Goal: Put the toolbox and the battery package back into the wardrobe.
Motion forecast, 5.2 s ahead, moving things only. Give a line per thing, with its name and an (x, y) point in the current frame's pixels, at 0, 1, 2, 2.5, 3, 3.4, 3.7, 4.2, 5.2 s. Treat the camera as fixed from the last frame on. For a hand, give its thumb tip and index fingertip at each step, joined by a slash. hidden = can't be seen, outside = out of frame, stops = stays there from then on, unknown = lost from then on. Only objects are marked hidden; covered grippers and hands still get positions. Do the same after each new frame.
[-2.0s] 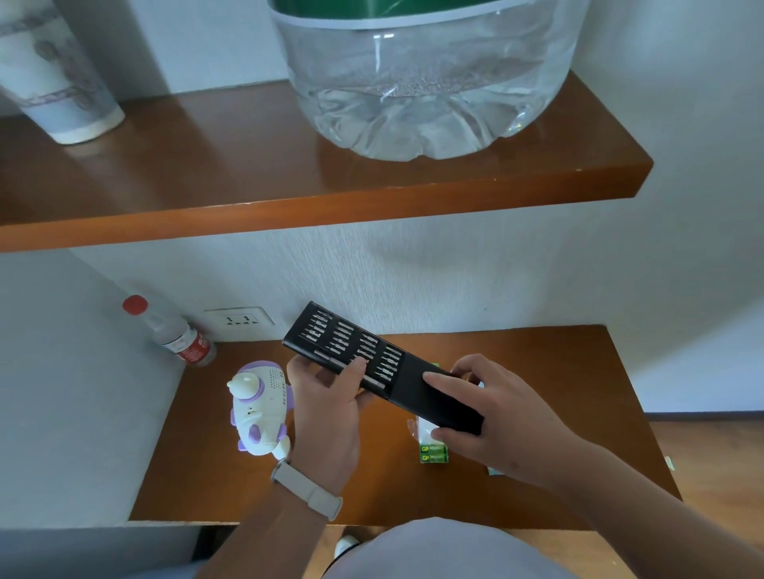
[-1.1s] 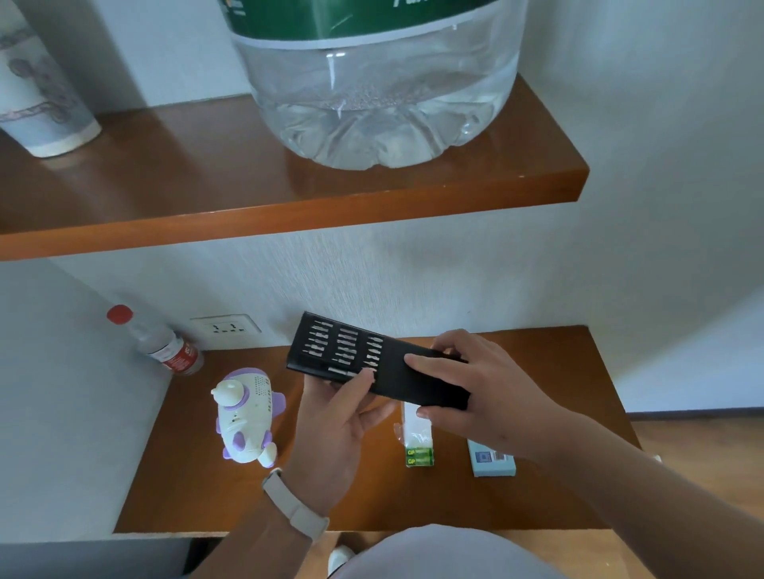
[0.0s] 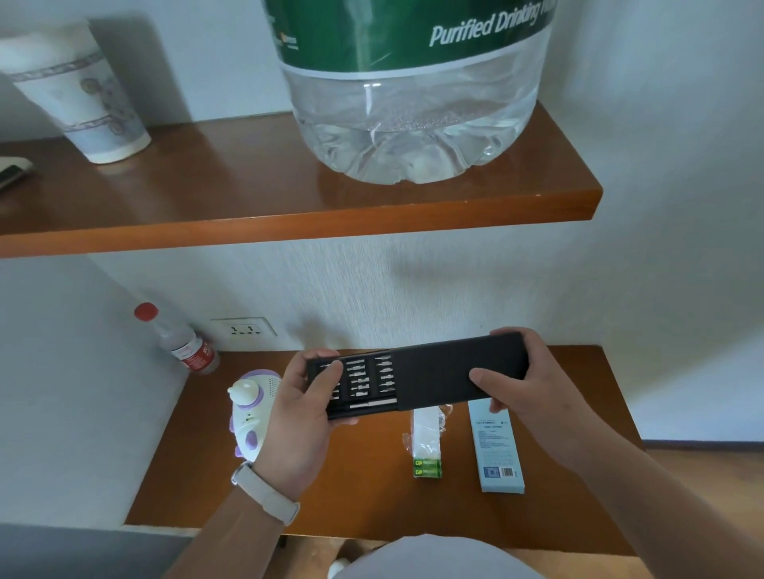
black screwdriver toolbox: (415, 376) (404, 372) (405, 365) (398, 376) (400, 376) (394, 391) (390, 395) (396, 396) (370, 398)
left hand: (334, 367)/(338, 360) (337, 368)/(334, 358) (334, 364)/(328, 353) (360, 376)/(344, 355) (364, 379)/(345, 357) (385, 390)/(365, 367) (377, 393)/(364, 369) (371, 374)/(366, 360) (374, 398)/(372, 382)
right hand: (470, 374)/(486, 339) (472, 348)/(467, 344) (481, 335)/(477, 339) (451, 350)/(453, 352) (440, 359)/(454, 327) (410, 385)/(426, 356) (412, 392)/(418, 372) (431, 401)/(428, 399) (432, 435)/(434, 436)

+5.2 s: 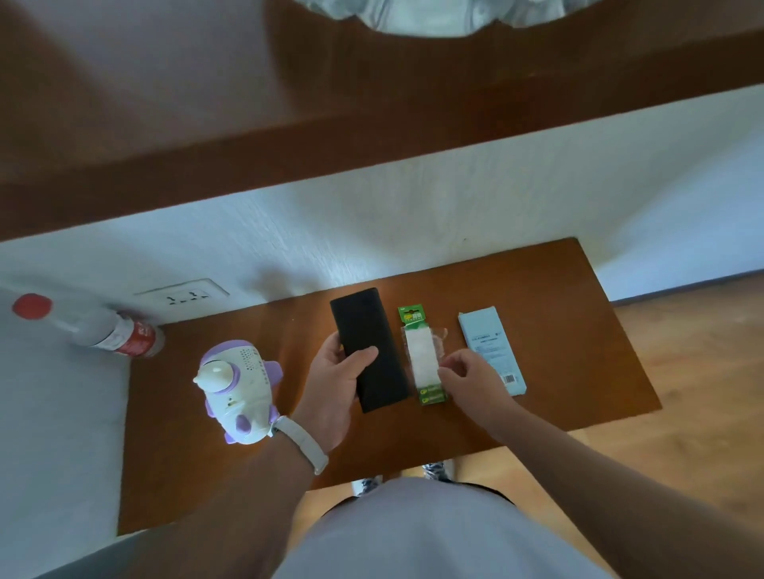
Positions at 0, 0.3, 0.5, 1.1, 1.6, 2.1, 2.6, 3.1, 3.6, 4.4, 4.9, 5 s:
black screwdriver toolbox: (370, 349) (360, 353) (357, 356) (356, 360) (370, 350) (352, 353) (368, 355) (373, 354) (370, 358) (366, 365) (404, 388) (419, 396)
green and white battery package: (421, 355) (421, 355) (418, 353) (421, 354) (406, 327) (371, 329) (380, 329) (386, 322) (384, 327) (383, 338) (434, 360) (453, 372)
light blue cardboard box: (492, 350) (492, 350) (492, 350) (492, 350) (492, 350) (492, 350) (492, 350) (492, 350) (486, 349) (487, 372) (507, 415) (529, 429)
left hand: (376, 349)/(367, 330) (364, 354)/(358, 335) (359, 357)/(355, 339) (358, 358)/(357, 341) (367, 343)/(373, 331) (370, 349)/(370, 323) (384, 347)/(383, 322) (384, 342)/(382, 320) (383, 346)/(379, 324) (379, 357)/(383, 332) (426, 375)/(441, 347) (445, 387)/(459, 354)
right hand: (438, 367)/(440, 367) (418, 387)/(445, 372) (415, 389)/(440, 369) (423, 385)/(433, 371) (406, 366)/(418, 341) (374, 368)/(389, 341) (392, 368)/(396, 325) (484, 348)/(499, 331) (474, 370)/(507, 351) (484, 387)/(501, 361) (498, 440)/(522, 411) (519, 457)/(542, 425)

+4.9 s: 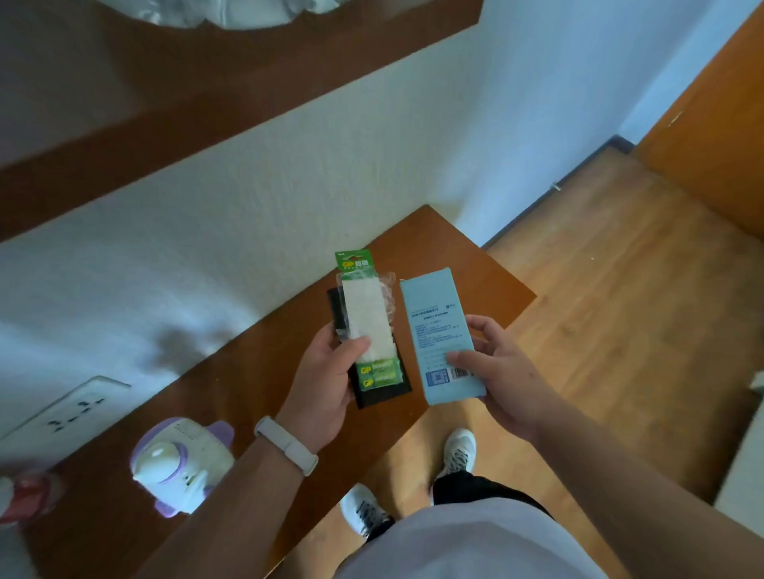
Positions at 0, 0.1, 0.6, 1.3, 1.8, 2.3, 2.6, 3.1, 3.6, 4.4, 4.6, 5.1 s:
black screwdriver toolbox: (356, 362) (370, 359) (526, 341) outside outside outside outside outside outside outside outside outside
green and white battery package: (369, 320) (386, 319) (561, 306) outside outside outside outside outside outside outside outside outside
light blue cardboard box: (442, 335) (467, 336) outside outside outside outside outside outside outside outside outside outside
left hand: (368, 340)/(369, 314) (387, 338)/(386, 311) (561, 324)/(551, 303) outside outside outside outside outside outside outside outside outside
right hand: (445, 358)/(450, 328) (464, 359)/(468, 329) (681, 355)/(664, 319) outside outside outside outside outside outside outside outside outside

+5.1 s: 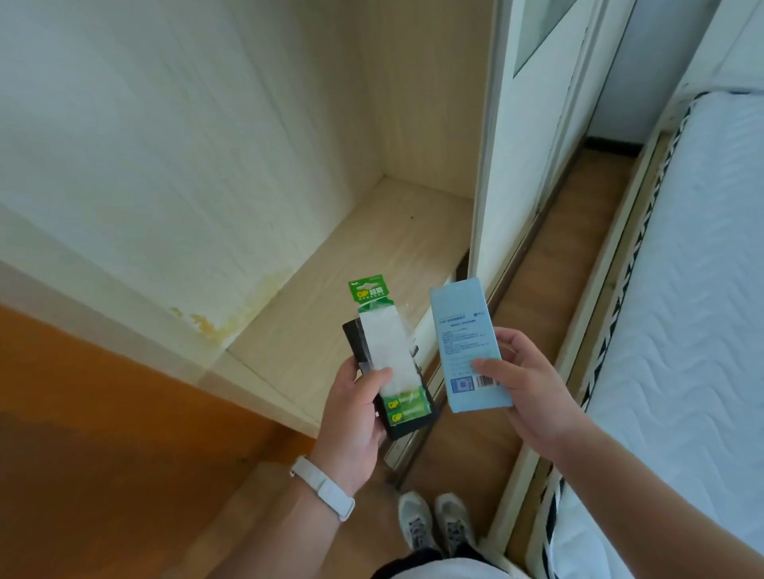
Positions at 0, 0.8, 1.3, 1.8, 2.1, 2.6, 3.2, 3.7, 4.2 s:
black screwdriver toolbox: (375, 389) (374, 352) (365, 307) (363, 326) (360, 339) (342, 345) (345, 331) (336, 330) (336, 330)
green and white battery package: (389, 351) (382, 327) (356, 294) (355, 316) (353, 331) (337, 340) (333, 333) (344, 324) (351, 320)
light blue cardboard box: (470, 345) (436, 295) (404, 263) (389, 283) (386, 296) (370, 306) stops
left hand: (390, 372)/(387, 350) (385, 342)/(381, 327) (366, 301)/(359, 294) (363, 323)/(357, 318) (360, 337)/(354, 332) (343, 347)/(337, 343) (340, 342)/(342, 339) (367, 333)/(336, 337) (374, 326)/(350, 330)
right hand: (472, 365)/(475, 339) (440, 310)/(440, 291) (412, 270)/(406, 258) (396, 291)/(392, 279) (393, 303)/(387, 292) (378, 310)/(373, 302) (381, 308)/(378, 300) stops

